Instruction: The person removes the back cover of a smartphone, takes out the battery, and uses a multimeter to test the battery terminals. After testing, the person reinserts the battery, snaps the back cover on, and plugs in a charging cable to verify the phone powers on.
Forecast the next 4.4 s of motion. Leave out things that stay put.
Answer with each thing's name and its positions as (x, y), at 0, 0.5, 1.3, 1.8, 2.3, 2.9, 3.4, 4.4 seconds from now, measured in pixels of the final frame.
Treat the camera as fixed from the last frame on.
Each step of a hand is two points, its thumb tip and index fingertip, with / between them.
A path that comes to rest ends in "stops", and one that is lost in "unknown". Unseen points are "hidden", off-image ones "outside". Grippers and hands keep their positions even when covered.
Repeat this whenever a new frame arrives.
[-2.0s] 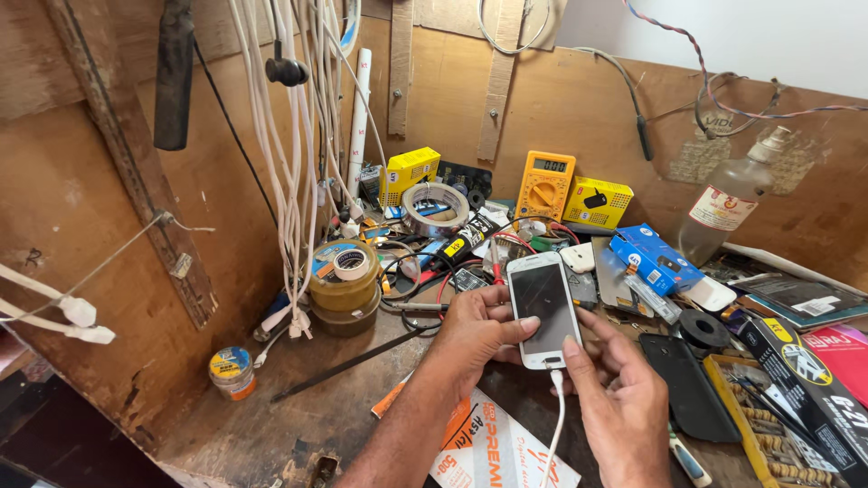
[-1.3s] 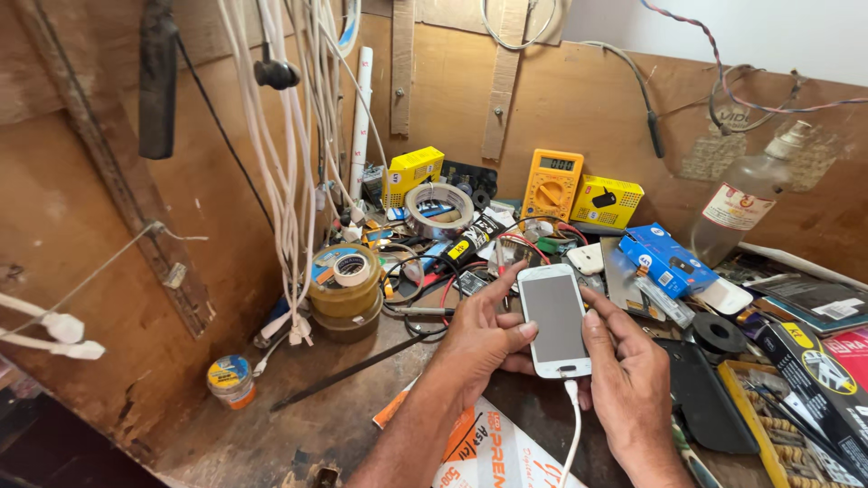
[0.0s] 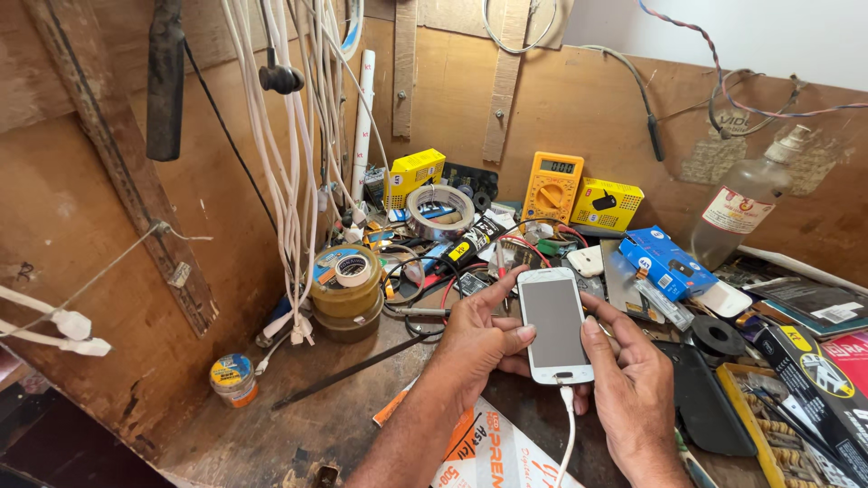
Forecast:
white Samsung smartphone: (555, 325) (543, 316) (513, 316) (515, 324) stops
black phone back cover: (708, 399) (708, 399) (708, 399) (708, 399) (708, 399) (708, 399) (680, 380) (698, 365)
white charging cable: (571, 434) (542, 428) (493, 426) (490, 430) (497, 434) stops
left hand: (533, 330)/(520, 269) (525, 317)/(528, 274) (472, 269)/(539, 291) (487, 272)/(537, 294) (497, 277)/(537, 296) (533, 312)/(543, 309) (529, 308)/(541, 307) (483, 273)/(549, 303)
right hand: (586, 326)/(577, 299) (560, 345)/(562, 332) (534, 306)/(535, 296) (524, 301)/(538, 302) (523, 328)/(528, 309) (660, 347)/(668, 338) (668, 393)/(701, 380) (723, 339)/(732, 319)

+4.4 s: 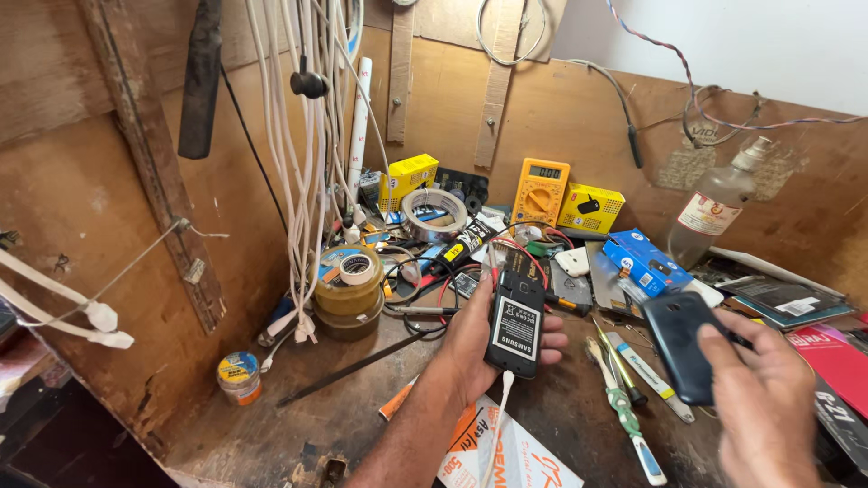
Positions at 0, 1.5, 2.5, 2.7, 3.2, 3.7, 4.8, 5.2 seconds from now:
white Samsung smartphone: (517, 324) (517, 324) (482, 298) (478, 296) (472, 256) (502, 289) (507, 318) (505, 325)
black phone back cover: (689, 347) (516, 319) (491, 299) (491, 299) (499, 262) (541, 298) (527, 325) (527, 333)
white charging cable: (498, 426) (498, 423) (493, 414) (494, 417) (514, 354) (574, 434) (569, 433) (567, 441)
left hand: (484, 272)/(545, 300) (516, 290)/(534, 292) (503, 286)/(497, 273) (500, 284)/(492, 272) (497, 230)/(496, 231) (515, 272)/(521, 257) (502, 271)/(502, 265) (506, 272)/(504, 267)
right hand: (706, 332)/(713, 314) (549, 314)/(542, 290) (509, 351)/(531, 375) (488, 367)/(509, 388) (513, 359)/(526, 379) (572, 327)/(560, 338) (526, 347)/(530, 355) (524, 346)/(523, 346)

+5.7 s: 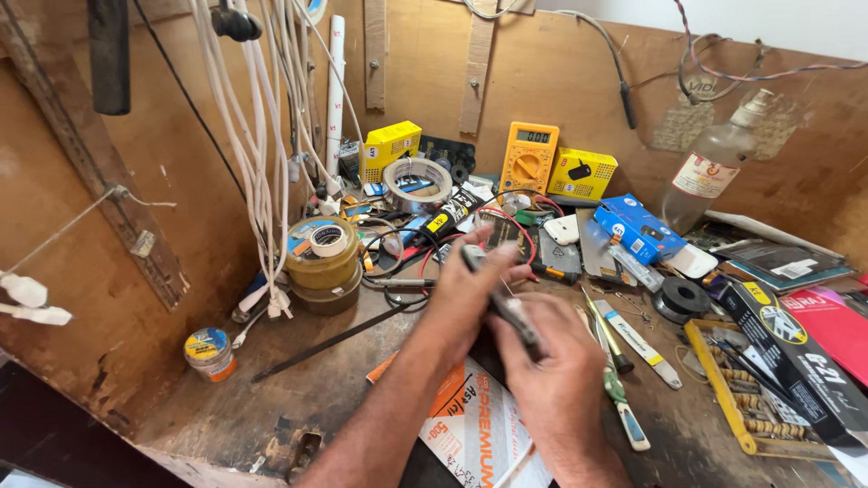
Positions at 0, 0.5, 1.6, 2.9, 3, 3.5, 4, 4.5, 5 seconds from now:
white Samsung smartphone: (503, 304) (494, 289) (491, 290) (491, 297) stops
white charging cable: (519, 461) (535, 429) (527, 446) (380, 356) (386, 358) (391, 388) (396, 393) (396, 391) (411, 395)
left hand: (507, 250)/(494, 229) (505, 251)/(488, 234) (495, 269)/(461, 215) (398, 190)/(408, 180) (414, 218)/(421, 209) (426, 241)/(432, 244) (441, 240)/(445, 239) (433, 239)/(439, 241) (440, 247)/(435, 243)
right hand: (500, 321)/(512, 302) (519, 308)/(521, 313) (579, 300)/(565, 303) (580, 299)/(575, 303) (578, 299)/(572, 305) (573, 299)/(568, 302) (566, 298)/(561, 304) stops

